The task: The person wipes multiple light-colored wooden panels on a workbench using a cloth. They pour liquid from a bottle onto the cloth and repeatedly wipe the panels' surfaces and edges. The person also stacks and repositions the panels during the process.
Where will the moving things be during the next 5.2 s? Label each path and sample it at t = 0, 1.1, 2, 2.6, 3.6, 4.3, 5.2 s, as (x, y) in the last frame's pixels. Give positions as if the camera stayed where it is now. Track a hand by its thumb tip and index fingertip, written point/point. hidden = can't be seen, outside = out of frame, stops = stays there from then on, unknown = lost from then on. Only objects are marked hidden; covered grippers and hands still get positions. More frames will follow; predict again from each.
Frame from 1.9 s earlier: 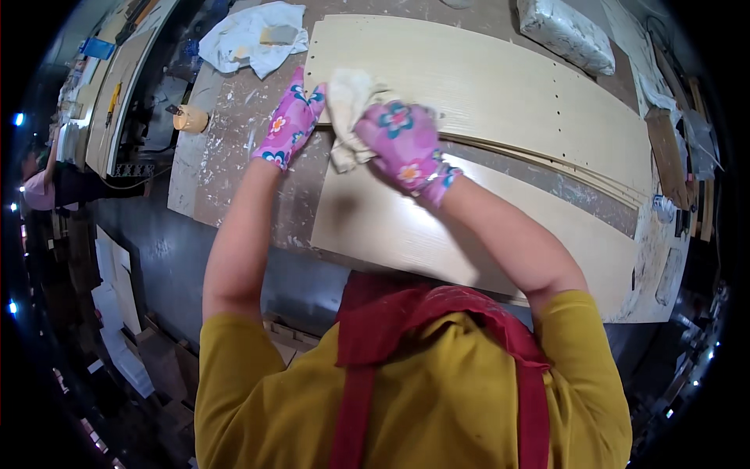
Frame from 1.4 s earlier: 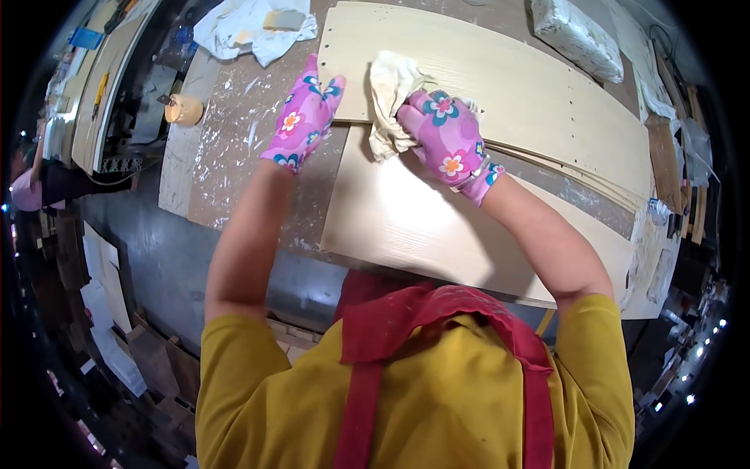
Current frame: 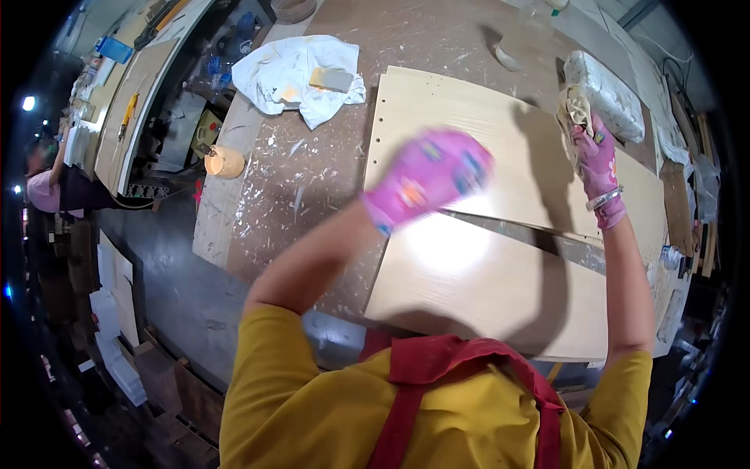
crumpled cream cloth: (574, 115) (408, 67) (569, 205) (583, 124) (656, 206) (621, 209) (649, 231)
long light wooden panel: (516, 155) (555, 174) (533, 176) (546, 177) (547, 169) (537, 166) (536, 174)
left hand: (477, 167)/(485, 148) (503, 217)/(520, 192) (510, 104)/(494, 89) (502, 106)/(492, 90) (495, 98)/(486, 86) (492, 98)/(481, 85) (344, 81)/(325, 89)
right hand: (525, 151)/(522, 131) (426, 94)/(420, 84) (576, 225)/(580, 212) (596, 141)/(594, 137) (650, 213)/(651, 206) (639, 225)/(642, 217) (650, 239)/(656, 237)

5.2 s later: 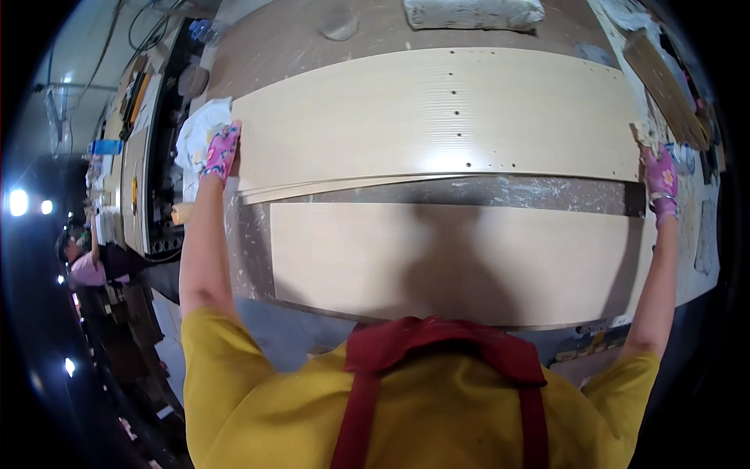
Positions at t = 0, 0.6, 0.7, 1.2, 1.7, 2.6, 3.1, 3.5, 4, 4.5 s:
crumpled cream cloth: (643, 136) (656, 215) (665, 230) (675, 258) (686, 265) (558, 248) (624, 237) (691, 272) (681, 260) (648, 206)
long light wooden panel: (428, 120) (415, 132) (419, 158) (416, 261) (383, 249) (431, 267) (519, 261) (561, 255) (538, 254) (437, 257)
left hand: (236, 122)/(236, 130) (181, 164)/(196, 153) (179, 186)/(195, 167) (187, 265)/(219, 254) (171, 231)/(212, 211) (181, 221)/(205, 205) (393, 231)/(363, 193) (379, 225)/(350, 192) (394, 234)/(355, 195) (424, 256)/(392, 225)
right hand: (646, 146)/(657, 142) (671, 193)/(661, 187) (676, 214)/(667, 208) (675, 276)/(672, 267) (680, 299)/(690, 270) (551, 279)/(547, 254) (627, 261)/(645, 225) (697, 274)/(694, 256) (688, 271)/(684, 256) (658, 270)/(669, 234)

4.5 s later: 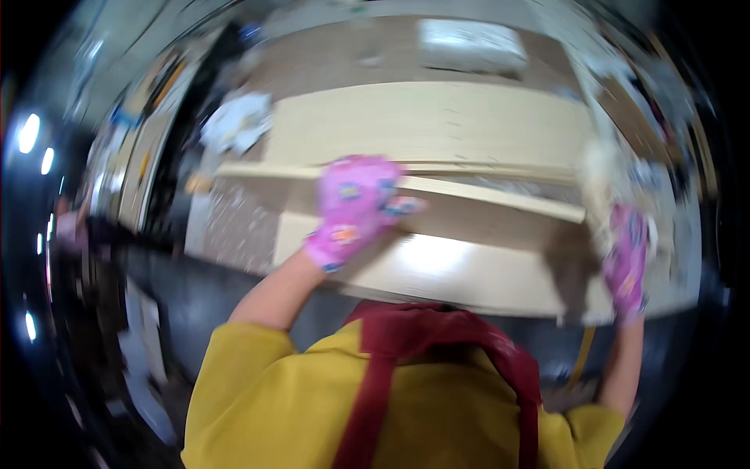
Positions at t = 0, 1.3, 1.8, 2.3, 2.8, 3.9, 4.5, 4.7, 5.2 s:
crumpled cream cloth: (600, 188) (271, 159) (447, 120) (510, 161) (639, 332) (624, 263) (628, 309) (458, 278) (410, 255)
long light wooden panel: (428, 209) (309, 203) (367, 218) (321, 240) (420, 250) (479, 257) (467, 255) (453, 253) (453, 255)
left hand: (418, 207)/(396, 182) (473, 225)/(473, 205) (512, 314)/(525, 287) (458, 323)/(465, 299) (396, 289)/(415, 270) (289, 224)/(275, 201) (339, 224)/(344, 196) stops
right hand: (620, 239)/(623, 206) (249, 107)/(258, 125) (438, 86)/(440, 103) (516, 132)/(507, 143) (656, 322)/(648, 313) (622, 265)/(630, 260) (608, 322)/(617, 309) (493, 289)/(499, 262) (476, 252)/(472, 234)

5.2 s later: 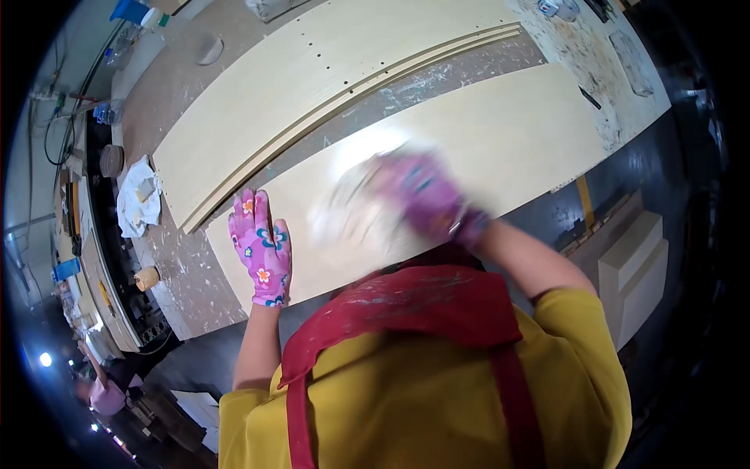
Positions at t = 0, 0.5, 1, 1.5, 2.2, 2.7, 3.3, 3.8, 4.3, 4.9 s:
crumpled cream cloth: (357, 211) (385, 213) (585, 128) (536, 118) (214, 335) (210, 200) (242, 192) (321, 183) (258, 210) (239, 219)
long light wooden panel: (404, 182) (414, 167) (413, 174) (414, 180) (363, 206) (359, 206) (354, 224) (346, 200) (339, 195) (368, 188)
left hand: (276, 223)/(261, 194) (275, 224)/(259, 196) (274, 222)/(259, 194) (340, 216)/(301, 173) (219, 335)/(212, 328) (220, 233)/(217, 222) (280, 214)/(245, 171) (212, 232)/(203, 222) (221, 231)/(217, 224) (222, 230)/(219, 221)
right hand: (424, 168)/(409, 152) (419, 176)/(411, 151) (579, 161)/(586, 145) (563, 113)/(542, 99) (471, 144)/(459, 114) (471, 142)/(462, 113) (436, 135)/(428, 91) (334, 165)/(317, 145) (248, 204)/(239, 203) (230, 210)/(230, 205)

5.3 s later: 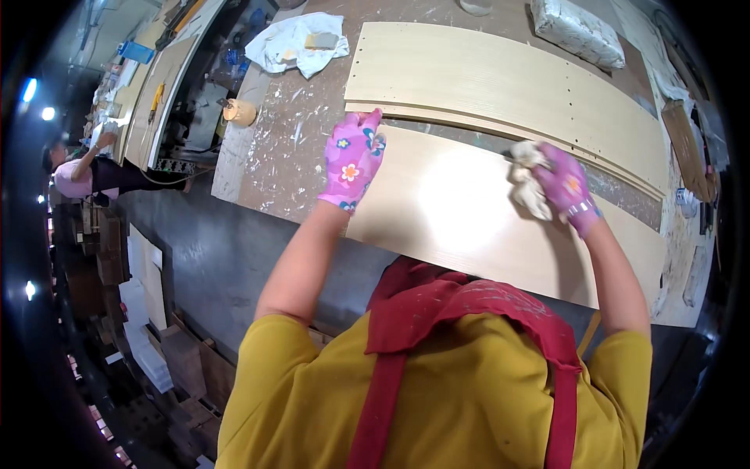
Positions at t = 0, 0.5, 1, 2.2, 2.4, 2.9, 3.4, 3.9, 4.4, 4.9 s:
crumpled cream cloth: (527, 182) (548, 198) (549, 196) (430, 148) (400, 145) (603, 200) (582, 211) (588, 202) (571, 217) (568, 231)
long light wooden panel: (510, 217) (511, 219) (515, 216) (521, 218) (524, 222) stops
clear plastic bottle with white cap: (476, 6) (476, 6) (476, 6) (476, 6) (476, 6) (476, 6) (476, 6) (506, 0) (555, 141) (582, 142)
left hand: (380, 133)/(377, 120) (398, 133)/(386, 136) (398, 134)/(391, 136) (383, 143)/(374, 130) (380, 144)/(376, 131) (382, 75)/(384, 58) outside (505, 17)/outside (547, 136)/(596, 152) (596, 158)/(615, 172)
right hand: (535, 164)/(534, 153) (557, 189)/(561, 182) (555, 187)/(560, 179) (423, 134)/(419, 128) (404, 130)/(405, 125) (618, 186)/(606, 172) (605, 224)/(594, 197) (609, 214)/(602, 189) (589, 213)/(581, 189) (592, 238)/(591, 215)

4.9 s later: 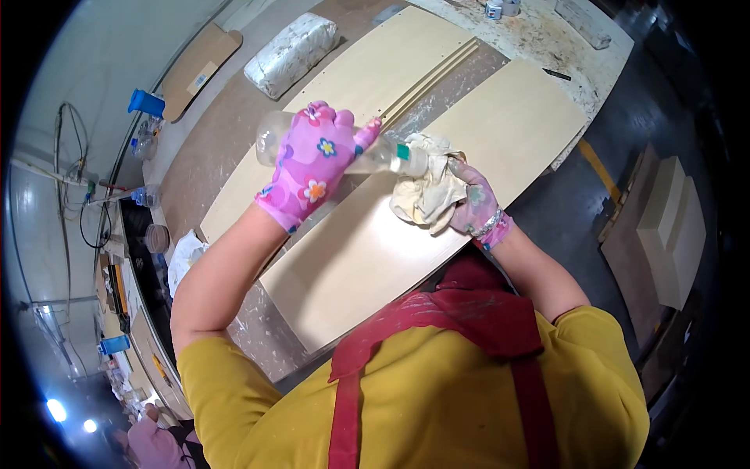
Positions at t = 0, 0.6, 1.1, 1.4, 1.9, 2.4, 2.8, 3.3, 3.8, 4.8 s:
crumpled cream cloth: (429, 185) (433, 177) (386, 149) (312, 121) (611, 179) (601, 132) (592, 108) (538, 82) (552, 98) (576, 96)
long light wooden panel: (422, 205) (422, 205) (422, 205) (422, 205) (422, 205) (431, 196) (452, 177) (455, 179) (459, 180) (452, 176)
clear plastic bottle with white cap: (334, 149) (323, 152) (319, 157) (221, 120) stops
left hand: (346, 147)/(372, 126) (337, 155)/(360, 131) (312, 169)/(319, 125) (237, 122)/(208, 101) (232, 109)/(206, 111) (390, 201)/(377, 169) (497, 165)/(488, 123) (508, 125)/(497, 93) (508, 124)/(496, 95) (502, 123)/(495, 93)
right hand: (450, 163)/(430, 151) (454, 154)/(429, 147) (405, 124)/(369, 125) (343, 94)/(320, 97) (597, 193)/(602, 173) (625, 135)/(614, 121) (596, 99)/(594, 91) (541, 82)/(539, 69) (548, 89)/(546, 76) (574, 91)/(570, 78)

